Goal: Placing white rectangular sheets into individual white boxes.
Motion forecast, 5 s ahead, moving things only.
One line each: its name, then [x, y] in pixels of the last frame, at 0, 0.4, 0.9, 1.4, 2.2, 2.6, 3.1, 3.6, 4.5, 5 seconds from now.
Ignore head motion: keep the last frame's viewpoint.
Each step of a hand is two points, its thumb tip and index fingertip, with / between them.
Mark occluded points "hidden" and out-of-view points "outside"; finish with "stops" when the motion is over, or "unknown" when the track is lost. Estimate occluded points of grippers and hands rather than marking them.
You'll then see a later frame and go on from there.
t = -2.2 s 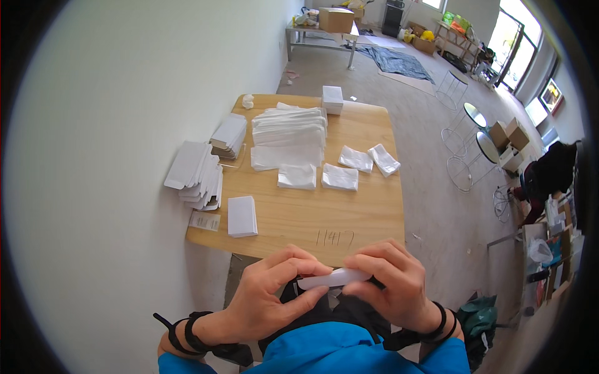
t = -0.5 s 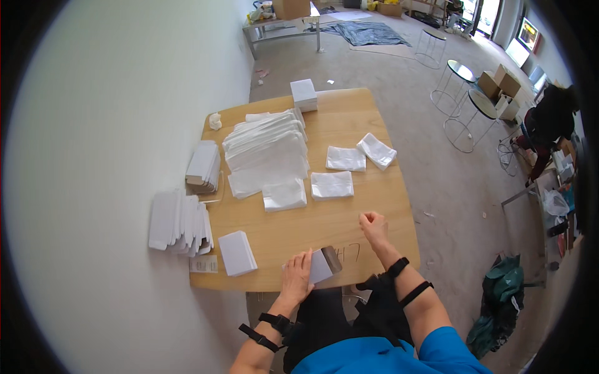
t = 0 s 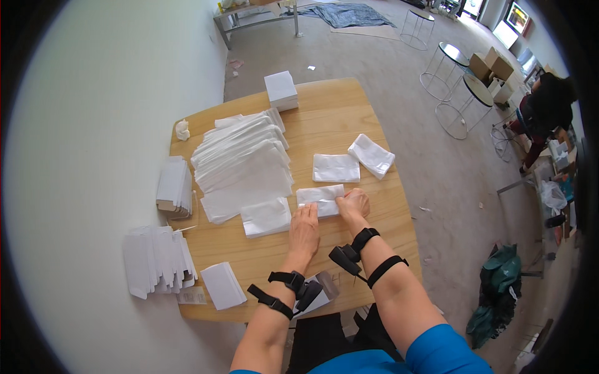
white cardboard box: [316, 294] [316, 294] [316, 294] [312, 292] [337, 313] [342, 312] [341, 307] [340, 303] [328, 298] [327, 297]
folded bundle of white sheets: [320, 200] [320, 199] [332, 203] [377, 255] [387, 311] [384, 322] [379, 313] [367, 308] [358, 307] [360, 306]
left hand: [312, 221]/[313, 207] [316, 222]/[315, 210] [322, 220]/[321, 207] [308, 312]/[296, 279] [327, 323]/[330, 294] [325, 321]/[337, 294] [322, 317]/[337, 289] [325, 310]/[343, 287] [309, 307]/[327, 277] [309, 304]/[327, 277]
right hand: [339, 198]/[347, 198] [339, 202]/[343, 200] [344, 201]/[345, 203] [390, 251]/[391, 250] [391, 303]/[389, 298] [387, 312]/[386, 306] [380, 304]/[378, 303] [368, 300]/[367, 299] [359, 300]/[358, 300] [363, 299]/[359, 301]

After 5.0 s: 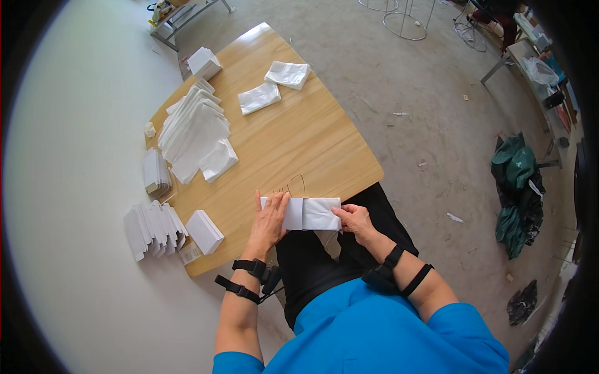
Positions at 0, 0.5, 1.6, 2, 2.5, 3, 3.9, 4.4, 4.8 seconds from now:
white cardboard box: [291, 214] [293, 214] [284, 209] [297, 269] [330, 282] [319, 279] [297, 297] [314, 308] [327, 319]
folded bundle of white sheets: [320, 213] [321, 213] [294, 243] [309, 263] [331, 302] [331, 296] [309, 322] [312, 340] [330, 345]
left hand: [284, 229]/[287, 195] [285, 229]/[288, 196] [301, 204]/[258, 204] [317, 271]/[282, 255] [327, 299]/[329, 275] [323, 304]/[325, 258] [309, 325]/[304, 271] [316, 334]/[326, 286] [322, 342]/[341, 300]
right hand: [332, 209]/[333, 214] [335, 212]/[336, 211] [315, 258]/[307, 238] [328, 273]/[317, 265] [343, 296]/[334, 290] [347, 300]/[335, 297] [333, 330]/[327, 324] [327, 339]/[329, 333] [345, 342]/[345, 336]

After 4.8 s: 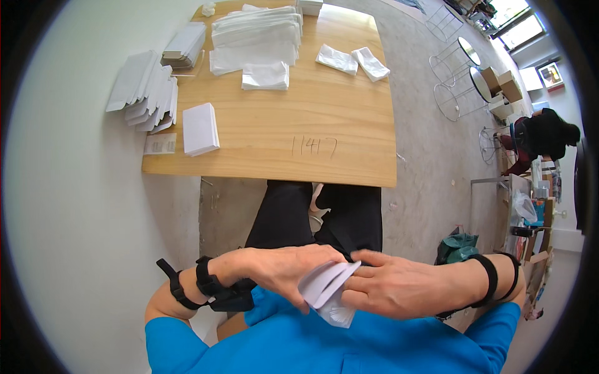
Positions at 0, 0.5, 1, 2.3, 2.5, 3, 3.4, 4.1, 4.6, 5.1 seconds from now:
white cardboard box: [323, 282] [321, 268] [321, 267] [312, 279] [312, 280] [318, 273] [290, 186] [291, 168] [291, 168] [296, 161]
folded bundle of white sheets: [338, 309] [342, 289] [341, 287] [325, 275] [320, 271] [315, 251] [318, 177] [312, 169] [312, 170] [317, 161]
left hand: [306, 309]/[346, 267] [302, 293]/[342, 251] [305, 294]/[343, 249] [303, 304]/[338, 265] [304, 304]/[335, 267] [304, 296]/[330, 267] [291, 190]/[289, 166] [281, 189]/[289, 145] [280, 188]/[289, 146] [285, 179]/[295, 140]
right hand: [358, 308]/[362, 301] [360, 287]/[353, 284] [360, 287]/[348, 282] [345, 268]/[337, 260] [338, 259]/[326, 252] [333, 247]/[326, 241] [319, 181]/[317, 181] [311, 175]/[319, 169] [317, 171]/[320, 171] [325, 162]/[324, 161]

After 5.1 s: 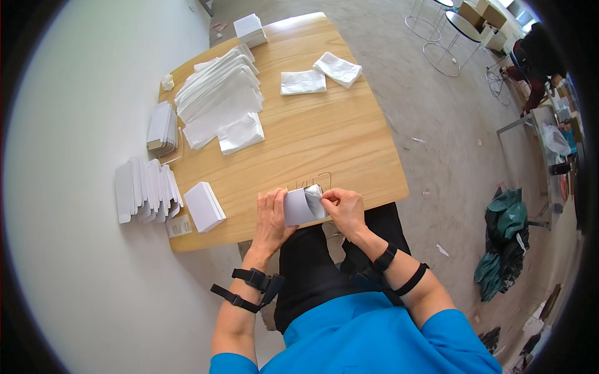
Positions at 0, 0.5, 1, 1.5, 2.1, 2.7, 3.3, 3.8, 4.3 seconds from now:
white cardboard box: [297, 207] [304, 210] [287, 220] [287, 217] [300, 220] [302, 207] stops
folded bundle of white sheets: [315, 201] [314, 198] hidden hidden [299, 206] hidden hidden hidden hidden
left hand: [294, 225]/[286, 190] [304, 229]/[292, 193] [305, 216]/[269, 204] [309, 217]/[268, 198] [310, 230]/[279, 203] [299, 213]/[284, 192] [295, 211]/[292, 199] stops
right hand: [323, 199]/[323, 197] [321, 203]/[321, 201] [309, 252]/[305, 236] [308, 250]/[305, 235] [313, 214]/[313, 208] [319, 207]/[315, 194] [314, 204]/[311, 189] [319, 205]/[316, 188] unknown

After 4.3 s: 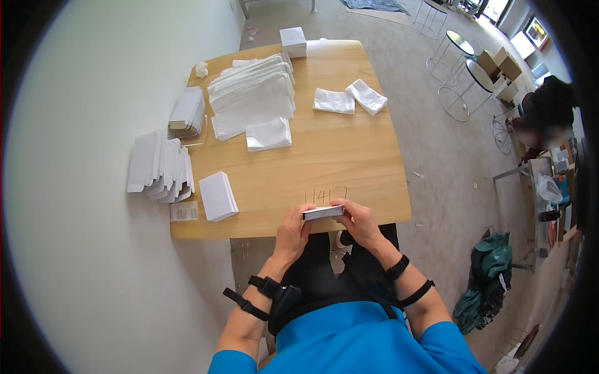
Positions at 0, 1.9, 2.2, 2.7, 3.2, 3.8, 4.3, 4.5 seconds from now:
white cardboard box: [323, 214] [334, 309] stops
left hand: [312, 221]/[312, 209] [315, 293]/[320, 289] [318, 294]/[322, 287] [319, 288]/[322, 281] [319, 292]/[322, 289] [317, 297]/[321, 292] [322, 301]/[327, 293] [319, 302]/[325, 292]

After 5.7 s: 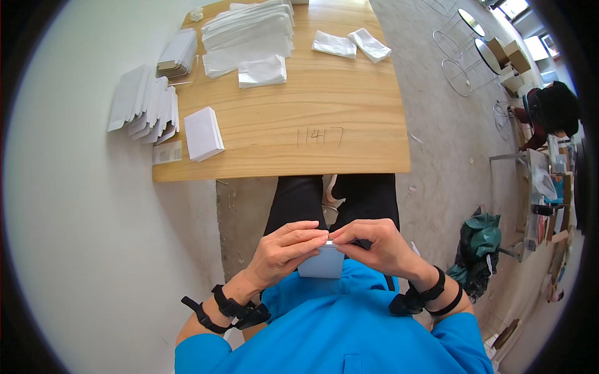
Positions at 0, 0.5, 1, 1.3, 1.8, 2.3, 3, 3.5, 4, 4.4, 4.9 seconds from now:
white cardboard box: [322, 261] [322, 258] [321, 262] [322, 258] [325, 267] [299, 242] [217, 150] [192, 127] stops
white cardboard box: [125, 97] [125, 97] [125, 97] [125, 97] [125, 97] [125, 97] [125, 97] [125, 97] [122, 93] [209, 155] [291, 175]
left hand: [317, 253]/[328, 239] [318, 250]/[330, 237] [318, 254]/[330, 244] [316, 251]/[325, 238] [321, 261]/[329, 251] [294, 244]/[294, 223] [205, 158]/[212, 148] [175, 144]/[162, 141] [113, 121]/[111, 113] [192, 129]/[177, 110] [286, 170]/[292, 157]
right hand: [339, 247]/[338, 241] [345, 245]/[341, 240] [344, 252]/[339, 245] [341, 258]/[339, 240] [339, 263]/[339, 251] [335, 229]/[328, 208] [238, 154]/[244, 154] [227, 132]/[233, 121] [216, 136]/[208, 121] [226, 109]/[218, 97] [319, 153]/[324, 142]

